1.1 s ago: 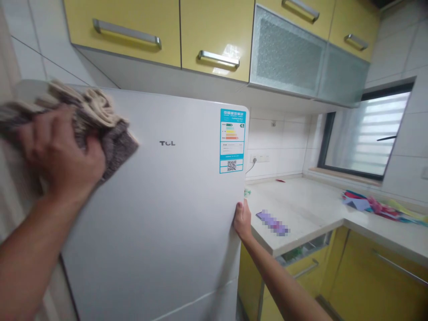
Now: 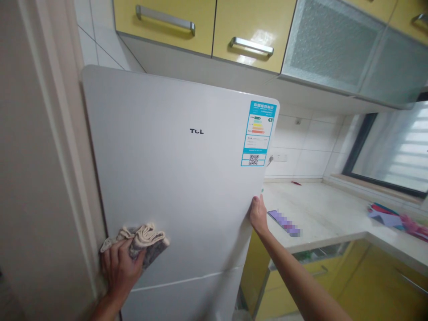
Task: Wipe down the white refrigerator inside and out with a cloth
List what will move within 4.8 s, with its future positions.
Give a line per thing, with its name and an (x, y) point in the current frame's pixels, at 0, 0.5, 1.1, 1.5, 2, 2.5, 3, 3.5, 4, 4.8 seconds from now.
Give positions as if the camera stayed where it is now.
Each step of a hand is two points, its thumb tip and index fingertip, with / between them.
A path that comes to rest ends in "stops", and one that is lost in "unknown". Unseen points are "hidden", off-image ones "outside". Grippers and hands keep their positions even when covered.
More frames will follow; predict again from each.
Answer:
gray and cream cloth: (137, 245) (136, 248) (130, 185) (147, 262) (135, 108) (210, 145) (244, 208) (260, 148) (247, 227) (160, 181)
left hand: (142, 240)/(133, 236) (139, 245)/(127, 247) (135, 182)/(117, 181) (151, 268)/(154, 258) (155, 106)/(133, 87) (224, 149)/(229, 133) (256, 210)/(261, 204) (275, 160)/(277, 146) (257, 238)/(258, 229) (169, 182)/(168, 163)
right hand: (256, 197)/(250, 192) (256, 197)/(252, 189) (256, 197)/(251, 191) (256, 197)/(251, 189) (255, 197)/(252, 188) (258, 198)/(250, 192) (256, 203)/(250, 197) (262, 206)/(251, 199) (271, 203)/(255, 203) (254, 209)/(248, 209)

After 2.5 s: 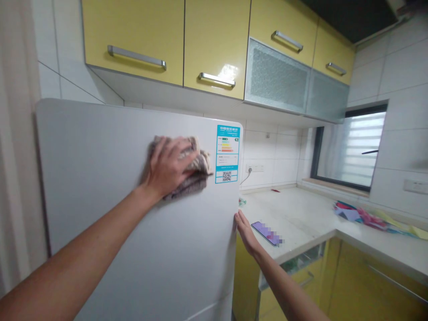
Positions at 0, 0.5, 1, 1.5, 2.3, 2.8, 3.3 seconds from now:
gray and cream cloth: (182, 168) (224, 226) (232, 165) (230, 246) (128, 211) (93, 319) (124, 314)
left hand: (196, 170)/(199, 155) (235, 226)/(239, 219) (245, 175)/(246, 162) (241, 257)/(241, 246) (140, 210)/(138, 190) (98, 315)/outside (139, 304)/(115, 295)
right hand: (236, 214)/(230, 208) (235, 219)/(229, 213) (242, 221)/(231, 215) (249, 217)/(236, 219) (234, 225)/(230, 226) stops

